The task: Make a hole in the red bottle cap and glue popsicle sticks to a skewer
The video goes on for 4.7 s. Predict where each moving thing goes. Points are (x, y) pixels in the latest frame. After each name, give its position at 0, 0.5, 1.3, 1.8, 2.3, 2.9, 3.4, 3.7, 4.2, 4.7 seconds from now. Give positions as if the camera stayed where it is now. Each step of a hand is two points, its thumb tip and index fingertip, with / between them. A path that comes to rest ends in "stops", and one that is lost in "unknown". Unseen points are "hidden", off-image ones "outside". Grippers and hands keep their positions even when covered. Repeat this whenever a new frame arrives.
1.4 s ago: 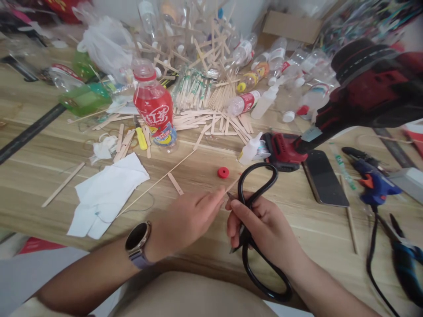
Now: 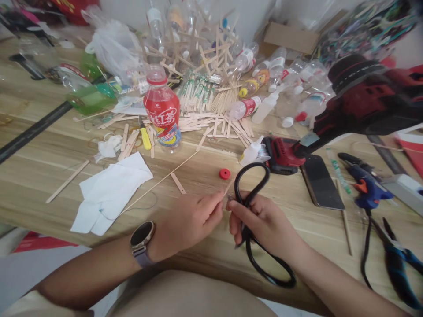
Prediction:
black scissors: (247, 231) (249, 231) (241, 221) (243, 221) (243, 225) (247, 227) (251, 228) (257, 229) (257, 213) (262, 212)
wooden popsicle stick: (226, 191) (228, 191) (229, 195) (229, 196) (230, 195) (229, 196) (236, 192) (236, 192) (241, 192) (235, 194)
left hand: (219, 204)/(225, 198) (220, 205)/(227, 197) (222, 205)/(221, 214) (223, 207)/(220, 217) (225, 208)/(222, 214) (222, 209)/(225, 205) (232, 203)/(235, 203) (237, 198)/(230, 220) (235, 202)/(227, 222) (232, 199)/(235, 204)
right hand: (230, 201)/(233, 224) (230, 203)/(234, 224) (244, 209)/(232, 206) (238, 211)/(231, 212) (241, 210)/(232, 211) (233, 205)/(233, 232) (246, 203)/(235, 195) (242, 204)/(233, 197) (245, 210)/(237, 225) (243, 206)/(241, 221)

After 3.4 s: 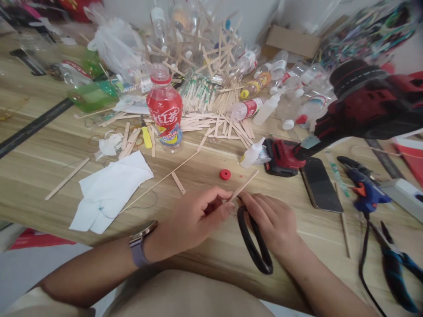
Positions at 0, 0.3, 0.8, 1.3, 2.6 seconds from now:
black scissors: (251, 229) (257, 230) (258, 214) (263, 212) (242, 220)
left hand: (233, 204)/(235, 204) (238, 198)/(231, 220) (236, 202)/(228, 222) (233, 199)/(236, 204) (223, 198)/(223, 203)
right hand: (246, 204)/(235, 195) (243, 205)/(233, 198) (246, 211)/(238, 225) (244, 206)/(241, 222) (241, 207)/(233, 197)

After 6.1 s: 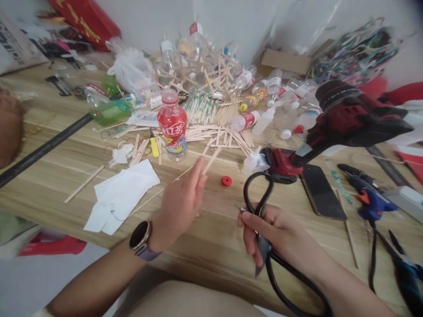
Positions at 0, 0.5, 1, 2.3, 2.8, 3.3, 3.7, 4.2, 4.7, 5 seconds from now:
black scissors: (263, 241) (257, 223) (261, 212) stops
wooden popsicle stick: (206, 168) (225, 191) (226, 211) (240, 185) (251, 180) (246, 183) (245, 183) (249, 185) (252, 184) (274, 172)
long thin bamboo skewer: (159, 192) (159, 192) (159, 192) (166, 186) (161, 213) (169, 213) (170, 212) (180, 210) (186, 207) (171, 207)
left hand: (204, 180)/(209, 164) (217, 195)/(221, 209) (226, 215)/(223, 225) (188, 172)/(188, 176) (202, 195)/(221, 185) (210, 197)/(224, 191) (210, 197)/(224, 192) (221, 199)/(228, 204) (227, 197)/(231, 203) (212, 190)/(216, 194)
right hand: (238, 209)/(243, 234) (242, 208)/(257, 217) (231, 211)/(223, 215) (245, 186)/(238, 196) (250, 184)/(243, 190) (245, 189)/(240, 192) (244, 188)/(240, 197) (252, 195)/(246, 193) (256, 192)/(252, 194) (273, 181)/(269, 188)

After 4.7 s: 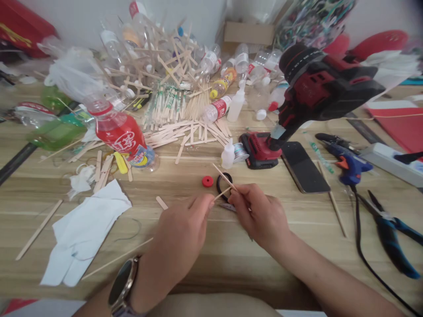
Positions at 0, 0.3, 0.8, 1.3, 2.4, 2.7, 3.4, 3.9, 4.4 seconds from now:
black scissors: (243, 213) (243, 213) (243, 213) (244, 215) (234, 208) (232, 209) (241, 217) (232, 212) (230, 211)
wooden popsicle stick: (229, 183) (249, 165) (220, 205) (196, 178) (208, 191) (212, 188) (216, 192) (216, 196) (215, 197)
long thin bamboo skewer: (151, 240) (138, 239) (136, 220) stops
left hand: (204, 206)/(211, 210) (190, 199)/(196, 201) (206, 200)/(209, 208) (194, 185)/(198, 195) (214, 200)/(215, 206) (219, 203)/(225, 208) (210, 200)/(215, 204) (213, 206)/(218, 211) (213, 208)/(215, 213)
right hand: (234, 193)/(231, 194) (248, 177)/(248, 184) (229, 196)/(227, 202) (236, 210)/(246, 211) (219, 207)/(226, 210) (217, 205)/(219, 203) (240, 199)/(233, 196) (236, 198)/(230, 196) (234, 199)/(229, 198)

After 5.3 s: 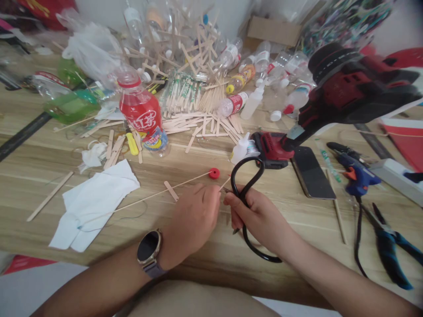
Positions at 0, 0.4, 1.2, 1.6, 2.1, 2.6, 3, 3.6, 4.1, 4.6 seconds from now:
black scissors: (243, 204) (234, 200) (236, 187) (240, 206) (243, 205) (242, 198) (240, 196) (243, 205) (245, 192) (247, 193)
wooden popsicle stick: (223, 185) (221, 180) (221, 177) (222, 179) (219, 176) (226, 181) (225, 179) (227, 180) (227, 180) (216, 166)
left hand: (217, 196)/(218, 203) (215, 190)/(219, 197) (211, 189)/(216, 195) (217, 194)/(219, 191) (218, 184)/(222, 181) (223, 187)/(224, 196) (221, 190)/(225, 196) (220, 195)/(224, 184) (219, 193)/(224, 192) (212, 171)/(210, 195)
right hand: (226, 192)/(237, 220) (238, 187)/(229, 189) (230, 186)/(224, 194) (221, 187)/(232, 222) (245, 189)/(234, 187) (244, 182)/(238, 183) (244, 183)/(236, 183) (227, 189)/(225, 208) (231, 192)/(230, 203) (228, 189)/(235, 212)

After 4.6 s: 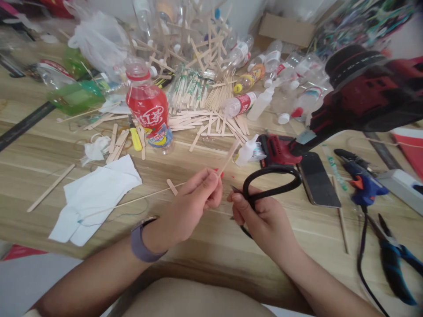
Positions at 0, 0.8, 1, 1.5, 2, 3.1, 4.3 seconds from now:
black scissors: (252, 197) (246, 206) (244, 208) (251, 213) (258, 200) (260, 212) (274, 210)
wooden popsicle stick: (223, 167) (230, 180) (230, 182) (233, 186) (238, 182) (241, 185) (242, 184)
left hand: (218, 172)/(215, 197) (223, 192)/(225, 198) (224, 192)/(227, 196) (227, 201)/(233, 190) (229, 202)/(243, 179) (239, 197)/(247, 186) (239, 201)/(246, 188)
right hand: (234, 192)/(239, 216) (250, 193)/(239, 196) (245, 194)/(235, 197) (233, 194)/(228, 213) (238, 193)/(234, 207) (260, 192)/(249, 191) (248, 195)/(240, 201)

